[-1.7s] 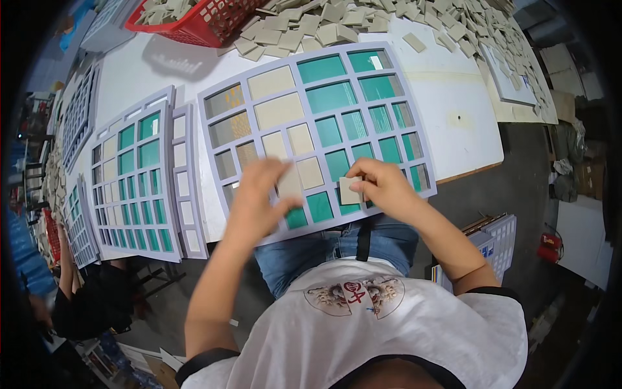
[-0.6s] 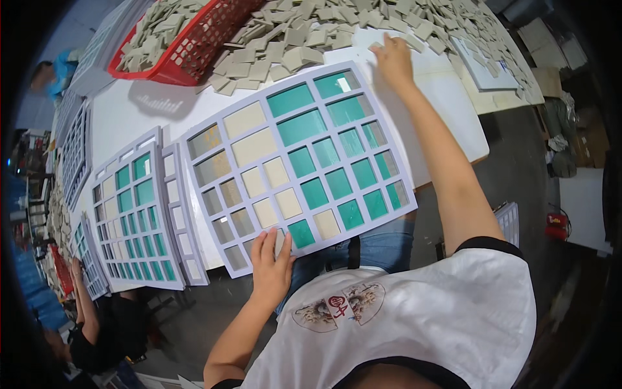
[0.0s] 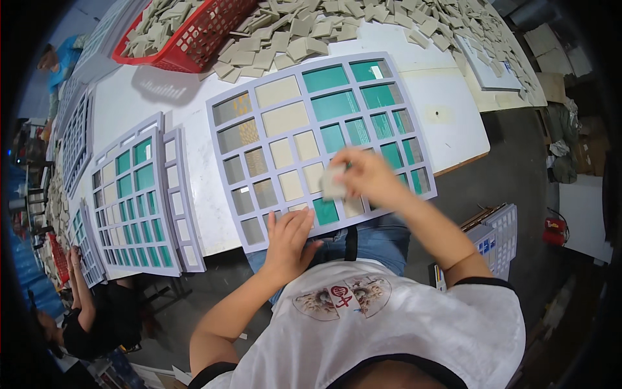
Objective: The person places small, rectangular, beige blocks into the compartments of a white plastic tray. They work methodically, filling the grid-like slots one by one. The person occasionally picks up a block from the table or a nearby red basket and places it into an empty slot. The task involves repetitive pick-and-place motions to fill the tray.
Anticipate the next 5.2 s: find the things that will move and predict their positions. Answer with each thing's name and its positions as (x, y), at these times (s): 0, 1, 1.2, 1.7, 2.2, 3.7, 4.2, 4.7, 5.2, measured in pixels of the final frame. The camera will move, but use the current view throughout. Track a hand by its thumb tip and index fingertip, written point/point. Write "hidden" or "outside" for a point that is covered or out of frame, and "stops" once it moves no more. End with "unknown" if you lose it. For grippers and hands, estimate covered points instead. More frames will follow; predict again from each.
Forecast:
grid tray with green, black and gold backing: (125, 202) (125, 202) (125, 202) (125, 202) (125, 202) (270, 180) (341, 172) stops
beige block: (299, 212) (308, 223) (308, 223) (308, 223) hidden hidden hidden hidden hidden
beige block: (333, 182) (330, 216) (330, 216) (330, 216) (330, 216) hidden hidden hidden hidden
beige block: hidden (333, 149) (383, 196) (377, 199) (375, 205) hidden hidden hidden hidden
beige block: hidden hidden (371, 53) (399, 192) (398, 198) hidden hidden hidden hidden
beige block: hidden hidden hidden hidden hidden hidden hidden (316, 70) (349, 238)
left hand: (311, 239)/(310, 212) (310, 124)/(320, 106) (378, 190)/(378, 179) (373, 224)/(389, 193) (308, 198)/(298, 170) (327, 268)/(339, 256) (240, 82)/(232, 79) (253, 80)/(236, 70) (289, 182)/(292, 174)
right hand: (338, 172)/(335, 164) (327, 44)/(324, 34) (372, 55)/(371, 39) (399, 187)/(397, 179) (362, 64)/(369, 54) (367, 187)/(366, 144) (363, 78)/(356, 65) (315, 83)/(307, 68) (352, 243)/(349, 232)

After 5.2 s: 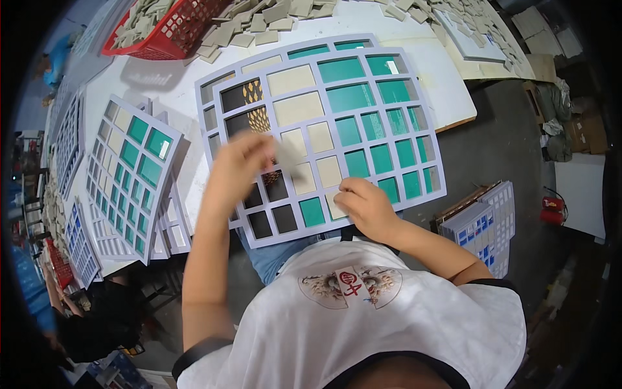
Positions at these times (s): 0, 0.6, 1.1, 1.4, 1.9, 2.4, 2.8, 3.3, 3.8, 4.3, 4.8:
grid tray with green, black and gold backing: (332, 142) (332, 142) (332, 142) (332, 142) (332, 142) (332, 142) (332, 142) (292, 113) (289, 109) stops
beige block: (287, 152) (308, 211) (302, 205) stops
beige block: hidden hidden hidden (214, 54) (258, 64) (358, 187) (362, 198) (326, 161) (309, 165) stops
beige block: hidden hidden hidden (246, 41) (323, 47) (382, 197) (380, 196) (347, 149) (347, 150) hidden hidden
beige block: hidden hidden hidden hidden hidden hidden hidden hidden (324, 154) (369, 139) (369, 143)
beige block: hidden hidden hidden hidden hidden hidden hidden hidden hidden outside (398, 107)
left hand: (270, 149)/(273, 141) (303, 216)/(309, 208) (207, 58)/(191, 61) (220, 58)/(207, 48) (258, 72)/(258, 58) (354, 195)/(363, 175) (355, 202)/(365, 186) (317, 178)/(324, 150) (318, 163)/(320, 141) (366, 142)/(362, 126) (365, 172)/(365, 134)
right hand: (341, 211)/(336, 199) (341, 226)/(333, 203) (294, 104)/(283, 97) (266, 44)/(257, 43) (329, 40)/(325, 36) (382, 190)/(380, 182) (379, 205)/(375, 185) (359, 180)/(351, 163) (302, 9)/outside outside (397, 99)/(394, 93)

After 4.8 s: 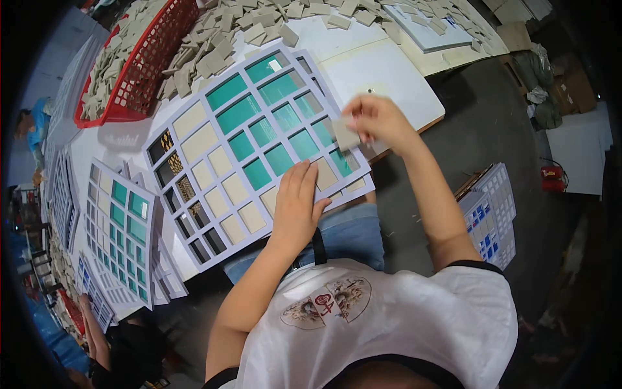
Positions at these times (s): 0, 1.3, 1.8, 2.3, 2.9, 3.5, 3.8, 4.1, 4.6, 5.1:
grid tray with green and grey backing: (119, 229) (121, 236) (195, 184) (251, 149) stops
beige block: (345, 133) (336, 166) hidden hidden hidden hidden hidden hidden hidden hidden
beige block: hidden hidden hidden hidden (234, 96) (246, 177) (256, 213) stops
beige block: hidden hidden hidden hidden (175, 81) (207, 145) (198, 153) (232, 213) (235, 223) (233, 225)
beige block: hidden hidden hidden hidden hidden (245, 134) (245, 134) (245, 134) (261, 137) (281, 201)
left hand: (327, 202)/(318, 167) (156, 249)/(147, 244) (167, 272)/(142, 262) (181, 93)/(173, 75) (181, 85)/(174, 75) (199, 143)/(198, 134) (190, 145)/(194, 136) (226, 204)/(221, 194) (237, 226)/(232, 217) (209, 160)/(202, 140)
right hand: (348, 122)/(344, 115) (211, 183)/(213, 161) (265, 78)/(260, 76) (240, 52)/(238, 37) (241, 94)/(240, 82) (252, 164)/(249, 154) (258, 200)/(258, 195) (261, 198)/(258, 195) (267, 132)/(267, 126) (293, 196)/(290, 191)

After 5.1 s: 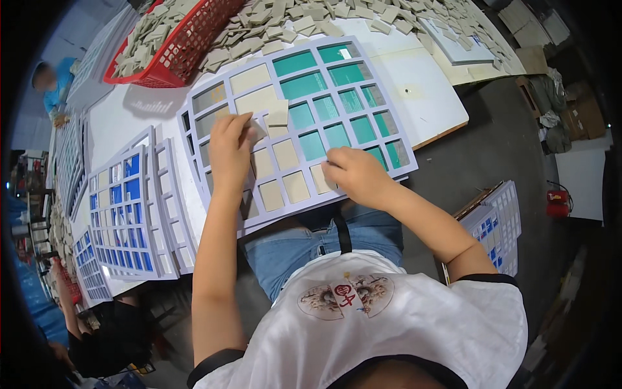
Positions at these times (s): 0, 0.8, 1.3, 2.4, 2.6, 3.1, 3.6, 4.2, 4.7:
grid tray with green and grey backing: (295, 124) (295, 124) (295, 124) (295, 124) (295, 124) (286, 132) (274, 139) hidden hidden
grid tray with blue printed backing: (117, 214) (117, 214) (117, 214) (117, 214) (117, 214) (117, 214) (125, 214) (300, 139) (300, 139)
beige block: (255, 130) (350, 171) (349, 174) (349, 174) (349, 174) (349, 174) hidden hidden hidden
beige block: (278, 113) (348, 105) (374, 160) (378, 165) (376, 166) (369, 172) (369, 172) hidden hidden
beige block: hidden hidden hidden (403, 145) (401, 162) (396, 162) (387, 172) hidden hidden
left hand: (252, 131)/(249, 110) (349, 209)/(348, 165) (237, 53)/(235, 42) (380, 178)/(377, 154) (365, 201)/(378, 175) (220, 191)/(202, 176) (162, 219)/(145, 203) (221, 76)/(213, 63) (254, 59)/(232, 47)
right hand: (332, 176)/(330, 171) (348, 103)/(345, 94) (375, 161)/(374, 152) (405, 148)/(398, 130) (397, 158)/(394, 146) (397, 187)/(397, 161) (277, 169)/(265, 144) (388, 94)/(389, 75) (266, 44)/(260, 41)

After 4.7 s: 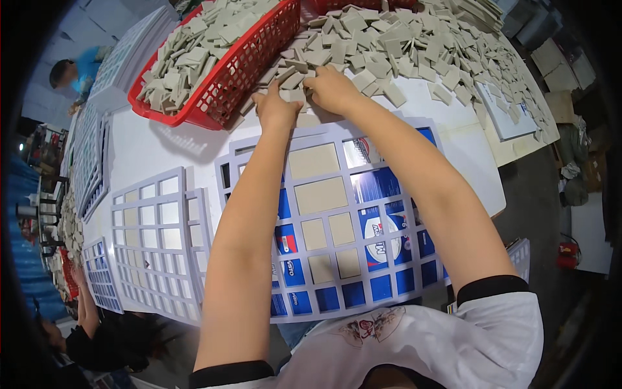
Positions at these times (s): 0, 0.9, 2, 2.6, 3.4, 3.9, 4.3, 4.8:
beige block: hidden (382, 227) (356, 299) stops
beige block: hidden (311, 187) (330, 297) (329, 301) stops
beige block: hidden (352, 163) (350, 166) (380, 262) (378, 288) (382, 291) (382, 291) hidden
beige block: hidden (322, 209) (322, 209) (322, 209) (322, 209) (325, 208) (380, 266) (397, 280)
beige block: hidden hidden hidden hidden hidden (342, 85) (381, 95) (426, 270)
left hand: (299, 106)/(275, 87) (314, 191)/(311, 177) (319, 289)/(321, 274) (319, 293)/(328, 283) (318, 304)/(335, 286) (328, 236)/(341, 213) (376, 256)/(379, 244) (397, 290)/(407, 268)
right hand: (316, 93)/(308, 86) (380, 223)/(372, 199) (358, 191)/(353, 175) (382, 252)/(381, 247) (389, 305)/(381, 282) (345, 87)/(347, 77) (386, 105)/(381, 80) (428, 265)/(427, 259)

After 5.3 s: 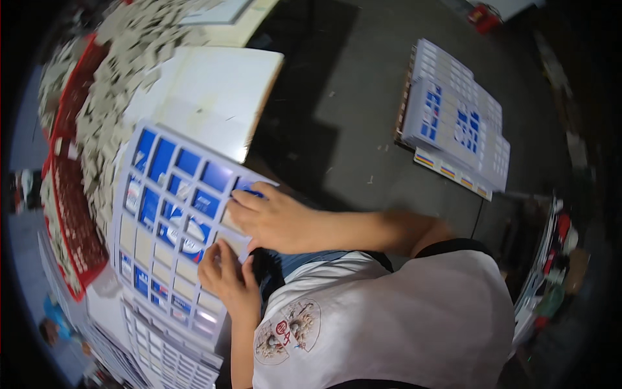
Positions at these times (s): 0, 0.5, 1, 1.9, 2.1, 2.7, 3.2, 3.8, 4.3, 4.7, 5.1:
beige block: hidden hidden hidden hidden hidden hidden hidden (334, 70) (165, 132) (182, 155) (251, 162)
beige block: hidden hidden hidden hidden hidden hidden hidden (332, 73) (168, 144) (157, 187) (157, 322)
left hand: (245, 260)/(222, 241) (250, 248)/(212, 211) (271, 64)/(249, 42) (250, 79)/(228, 73) (249, 78)/(227, 73) (253, 68)/(231, 65) (257, 67)/(238, 63) (274, 72)/(261, 44) (154, 134)/(155, 119) (150, 201)/(130, 193) (156, 330)/(143, 320)
right hand: (252, 246)/(239, 216) (298, 181)/(298, 166) (312, 155)/(312, 150) (272, 132)/(270, 129) (272, 135)/(269, 131) (217, 142)/(213, 137) (241, 141)/(239, 139) (325, 74)/(334, 66) (158, 129)/(159, 115) (173, 163)/(171, 154) (251, 162)/(243, 155)

